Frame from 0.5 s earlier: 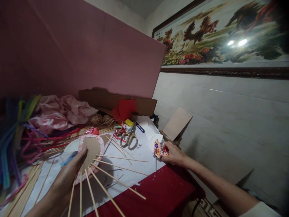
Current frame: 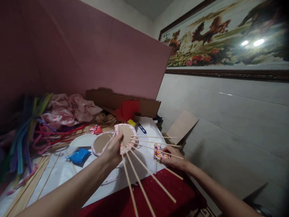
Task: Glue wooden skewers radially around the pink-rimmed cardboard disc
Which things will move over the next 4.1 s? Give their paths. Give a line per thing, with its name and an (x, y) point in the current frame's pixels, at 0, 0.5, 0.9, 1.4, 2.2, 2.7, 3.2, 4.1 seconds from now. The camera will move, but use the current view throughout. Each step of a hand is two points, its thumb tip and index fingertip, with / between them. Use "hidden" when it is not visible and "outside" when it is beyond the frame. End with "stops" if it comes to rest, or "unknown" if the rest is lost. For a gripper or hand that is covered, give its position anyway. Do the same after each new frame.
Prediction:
pink-rimmed cardboard disc with skewers: (126, 136) (142, 136) (142, 137) (134, 134) (108, 150) (109, 151) stops
floral hot glue gun: (162, 154) (163, 154) (175, 143) (186, 131) (133, 155) (126, 156) stops
left hand: (125, 132)/(131, 133) (140, 133)/(147, 134) (140, 134)/(147, 135) (132, 131)/(137, 134) (107, 148)/(116, 151) (108, 148)/(118, 152) stops
right hand: (163, 159)/(163, 154) (165, 161)/(163, 152) (177, 149)/(175, 145) (184, 138)/(180, 135) (134, 165)/(131, 164) (126, 166)/(125, 165) (126, 167)/(124, 165) (127, 165)/(129, 166)

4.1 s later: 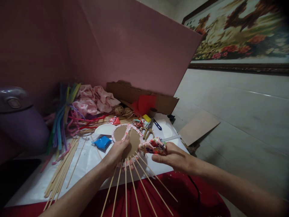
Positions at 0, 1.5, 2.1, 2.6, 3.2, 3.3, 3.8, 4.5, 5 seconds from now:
floral hot glue gun: (154, 146) (156, 144) (156, 149) (156, 149) (157, 148) (157, 147) (157, 147) (162, 138) (182, 139)
right hand: (153, 157)/(153, 158) (155, 150)/(164, 157) (154, 160)/(158, 162) (155, 162)/(157, 164) (156, 159)/(159, 163) (156, 159)/(159, 163) (156, 156)/(159, 160) (160, 144)/(162, 150) (180, 143)/(177, 140)

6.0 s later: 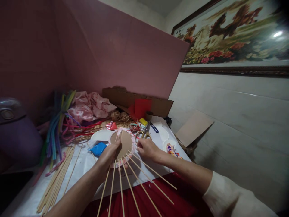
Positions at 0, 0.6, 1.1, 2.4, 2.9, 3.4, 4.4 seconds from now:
wooden skewer: (141, 145) (155, 149) (185, 137) (167, 163) (166, 162) (165, 162) (162, 161)
left hand: (123, 138)/(131, 145) (123, 137)/(129, 145) (119, 135)/(126, 136) (125, 140)/(132, 148) (126, 140)/(133, 147) (125, 139)/(131, 144) unknown
right hand: (140, 147)/(139, 147) (153, 146)/(151, 148) (183, 138)/(181, 134) (155, 159)/(155, 159) (153, 158)/(153, 158) (153, 159)/(152, 158) (150, 157)/(150, 158)

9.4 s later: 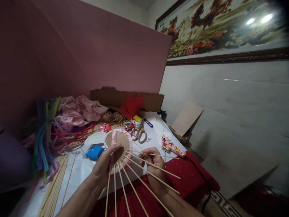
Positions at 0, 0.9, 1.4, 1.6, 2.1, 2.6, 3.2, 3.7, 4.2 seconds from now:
left hand: (123, 146)/(127, 145) (124, 146)/(128, 145) (125, 146)/(129, 146) (125, 146)/(131, 146) (125, 145)/(131, 145) (124, 144)/(129, 143) (126, 151)/(128, 148) (124, 150)/(127, 150) (126, 153)/(128, 148)

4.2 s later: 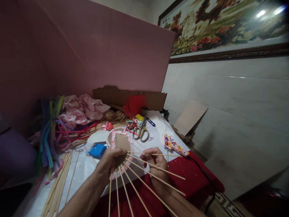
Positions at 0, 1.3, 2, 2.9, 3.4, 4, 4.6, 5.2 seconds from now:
pink-rimmed cardboard disc with skewers: (121, 148) (121, 148) (120, 147) (106, 142) (99, 140) (101, 141) (100, 137) (88, 129)
wooden skewer: (154, 154) (154, 155) (150, 151) (136, 134) (129, 126) (132, 127) (127, 121) (117, 112)
right hand: (146, 153)/(146, 154) (146, 153)/(147, 154) (144, 152)/(147, 145) (131, 191)/(130, 195) outside (115, 159)/(119, 167) (109, 170)/(106, 156) (134, 141)/(134, 146)

